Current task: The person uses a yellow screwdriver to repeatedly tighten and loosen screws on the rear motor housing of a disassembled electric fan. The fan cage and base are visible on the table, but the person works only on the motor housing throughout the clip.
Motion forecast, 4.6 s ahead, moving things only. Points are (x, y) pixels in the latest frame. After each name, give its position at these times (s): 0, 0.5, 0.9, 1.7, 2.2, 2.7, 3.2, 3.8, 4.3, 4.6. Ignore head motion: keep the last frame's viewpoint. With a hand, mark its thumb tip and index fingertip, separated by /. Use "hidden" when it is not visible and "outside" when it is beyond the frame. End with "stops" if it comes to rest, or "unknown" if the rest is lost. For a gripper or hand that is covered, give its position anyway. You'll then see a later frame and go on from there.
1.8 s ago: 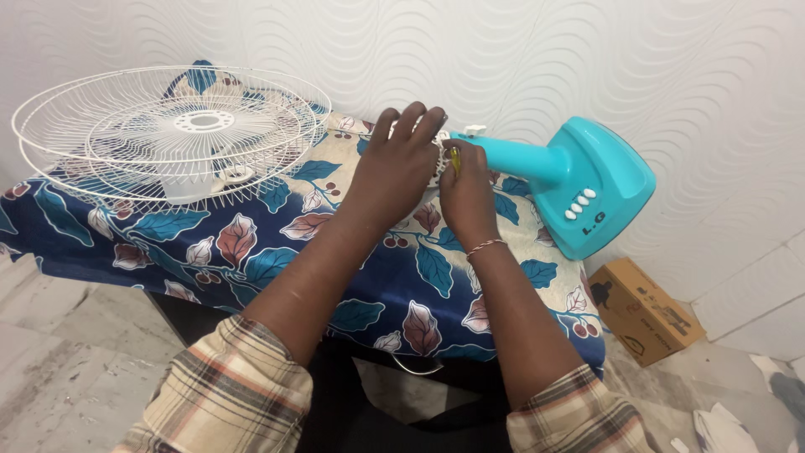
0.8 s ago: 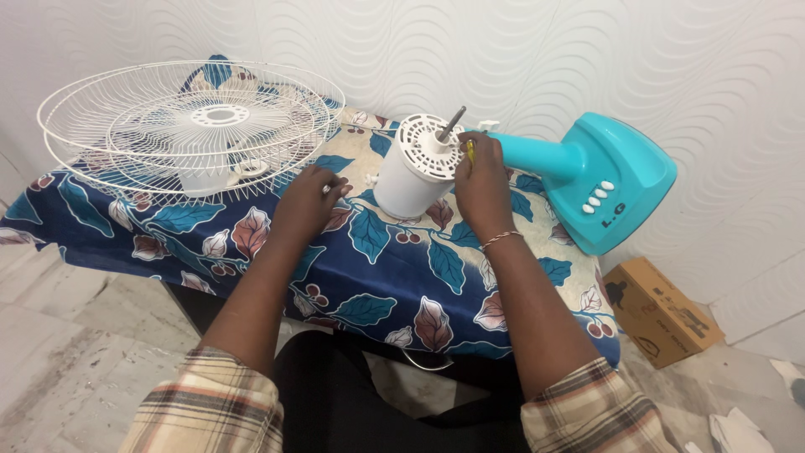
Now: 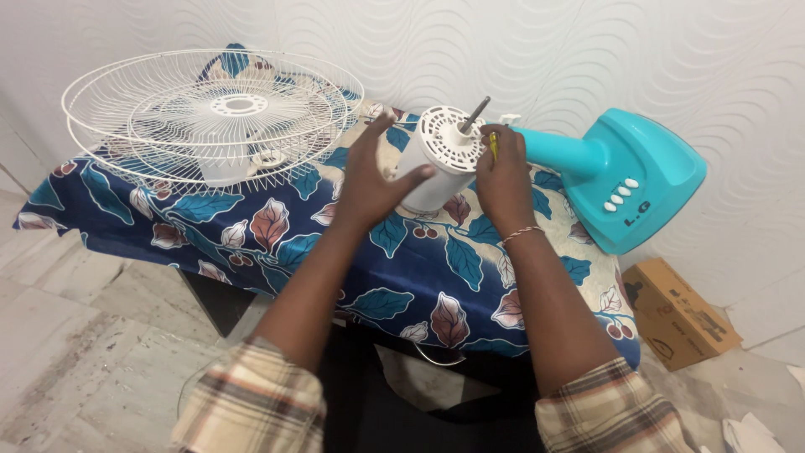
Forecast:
yellow screwdriver: (493, 145) (496, 148) (524, 131) (487, 98) (501, 111) stops
left hand: (433, 172)/(390, 116) (457, 151)/(430, 102) (444, 160)/(429, 116) (447, 169)/(435, 113) (452, 168)/(452, 118) (459, 153)/(450, 123) (458, 155)/(464, 124) (448, 149)/(461, 125) stops
right hand: (486, 151)/(487, 130) (487, 152)/(488, 133) (508, 130)/(519, 106) (493, 82)/(508, 45) (506, 96)/(525, 61) (507, 98)/(525, 68) (507, 101)/(529, 69) (508, 102)/(531, 70) (498, 101)/(521, 72) (512, 101)/(538, 62)

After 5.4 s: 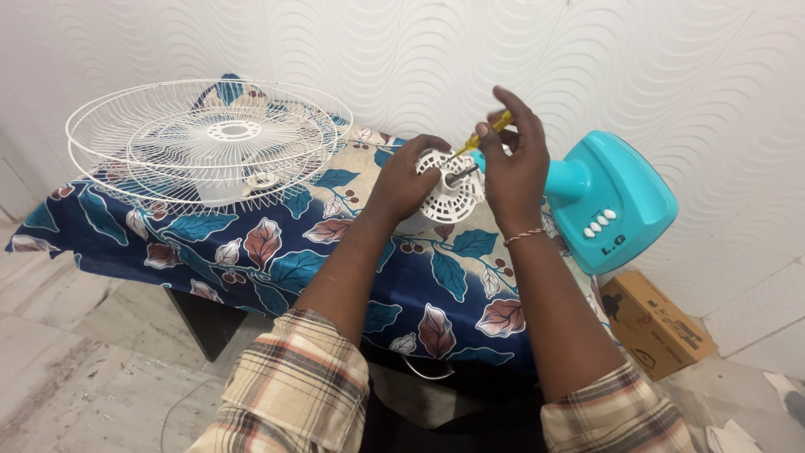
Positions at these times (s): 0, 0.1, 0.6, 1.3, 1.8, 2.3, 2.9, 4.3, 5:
yellow screwdriver: (478, 137) (480, 136) (491, 141) (497, 174) (499, 179) (497, 185) (492, 211) (475, 207) (480, 204)
teal fan body with white motor housing: (558, 179) (557, 178) (563, 180) (560, 179) (557, 179) (551, 179) (549, 182) stops
left hand: (435, 174)/(443, 150) (443, 177)/(443, 150) (447, 180)/(444, 153) (440, 178)/(443, 152) (441, 180)/(444, 154) (439, 169)/(444, 158) (443, 168)/(444, 156) (366, 171)/(361, 172) (340, 209)/(336, 206)
right hand: (482, 132)/(498, 97) (486, 132)/(509, 90) (498, 133)/(524, 99) (507, 166)/(525, 162) (509, 170)/(521, 168) (513, 181)/(520, 180) (510, 219)/(500, 222) (464, 219)/(476, 195) (464, 215)/(471, 195)

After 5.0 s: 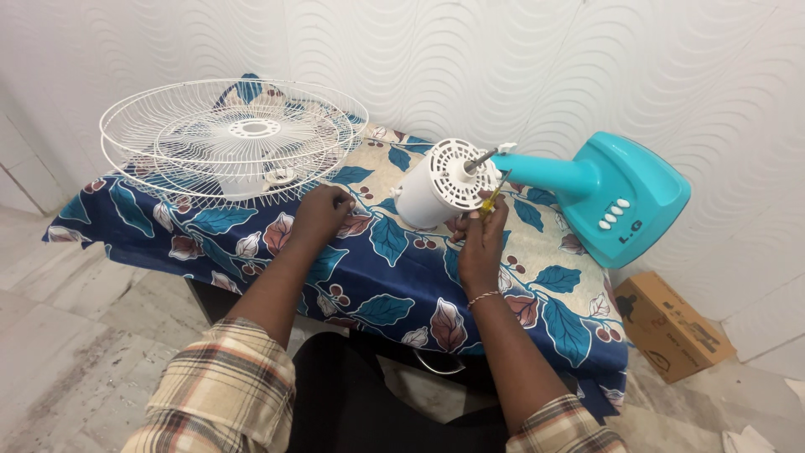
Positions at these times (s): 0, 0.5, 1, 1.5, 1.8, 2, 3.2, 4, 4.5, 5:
yellow screwdriver: (491, 200) (489, 201) (491, 199) (479, 198) (490, 199) (508, 195) (491, 130) stops
left hand: (352, 205)/(349, 202) (364, 187)/(362, 184) (472, 125)/(466, 119) (473, 167)/(468, 143) (463, 168)/(456, 140) (459, 169)/(453, 138) (465, 180)/(453, 139) stops
right hand: (474, 211)/(482, 192) (473, 210)/(481, 192) (474, 210)/(482, 191) (464, 213)/(482, 183) (475, 210)/(491, 199) (499, 194)/(508, 190) (490, 118)/(511, 96) (490, 123)/(510, 90) (493, 118)/(511, 85) (487, 119)/(505, 85)

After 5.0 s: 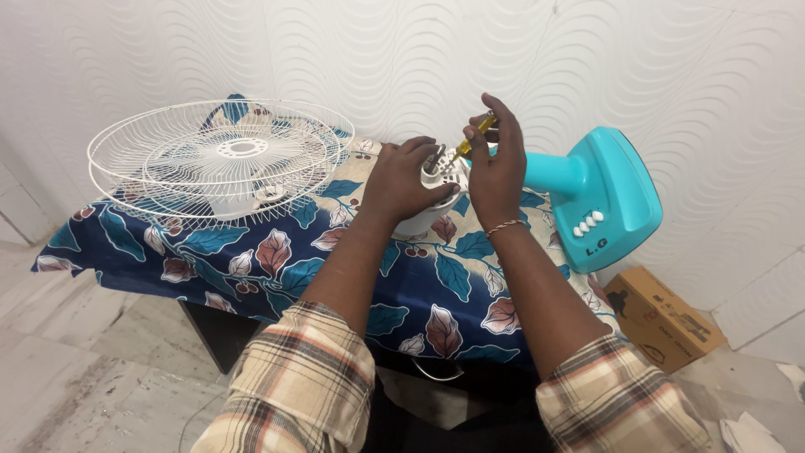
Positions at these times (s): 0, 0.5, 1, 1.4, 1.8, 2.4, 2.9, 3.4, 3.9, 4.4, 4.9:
right hand: (470, 130)/(485, 97) (467, 131)/(480, 98) (466, 132)/(466, 96) (458, 132)/(467, 98) (455, 134)/(456, 97) (454, 132)/(459, 97) (446, 131)/(458, 92) (455, 134)/(459, 90) (446, 126)/(461, 106) (467, 131)/(482, 93) (463, 136)/(467, 92)

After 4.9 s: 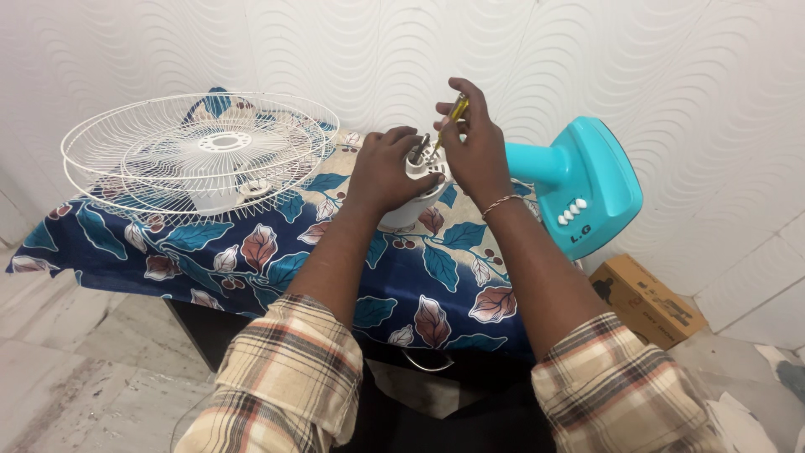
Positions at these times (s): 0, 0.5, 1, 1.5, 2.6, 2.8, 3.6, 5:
yellow screwdriver: (450, 122) (448, 132) (453, 121) (444, 128) (436, 117) (430, 117) (447, 129) (443, 131)
right hand: (449, 125)/(452, 80) (443, 119)/(461, 76) (438, 117)/(452, 80) (441, 115)/(442, 80) (422, 122)/(430, 84) (427, 122)/(424, 79) (444, 112)/(452, 83) (444, 109)/(447, 81)

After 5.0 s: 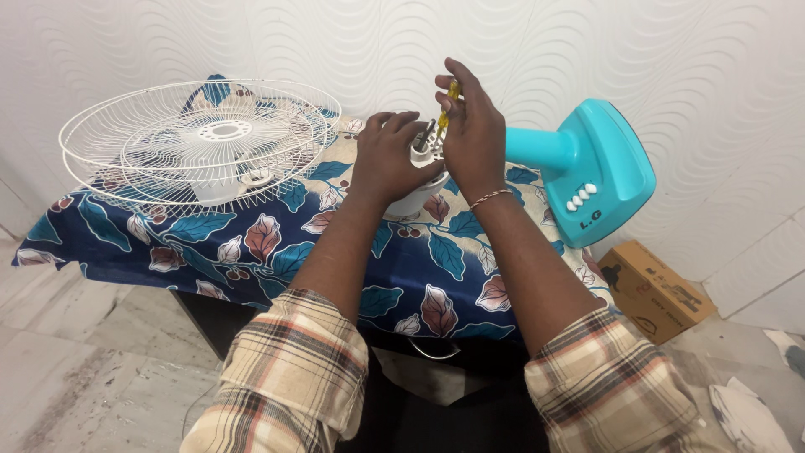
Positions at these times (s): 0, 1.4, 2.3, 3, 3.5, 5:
right hand: (446, 93)/(449, 63) (437, 105)/(451, 61) (449, 97)/(458, 57) (426, 101)/(433, 76) (455, 96)/(455, 65) (450, 102)/(456, 61)

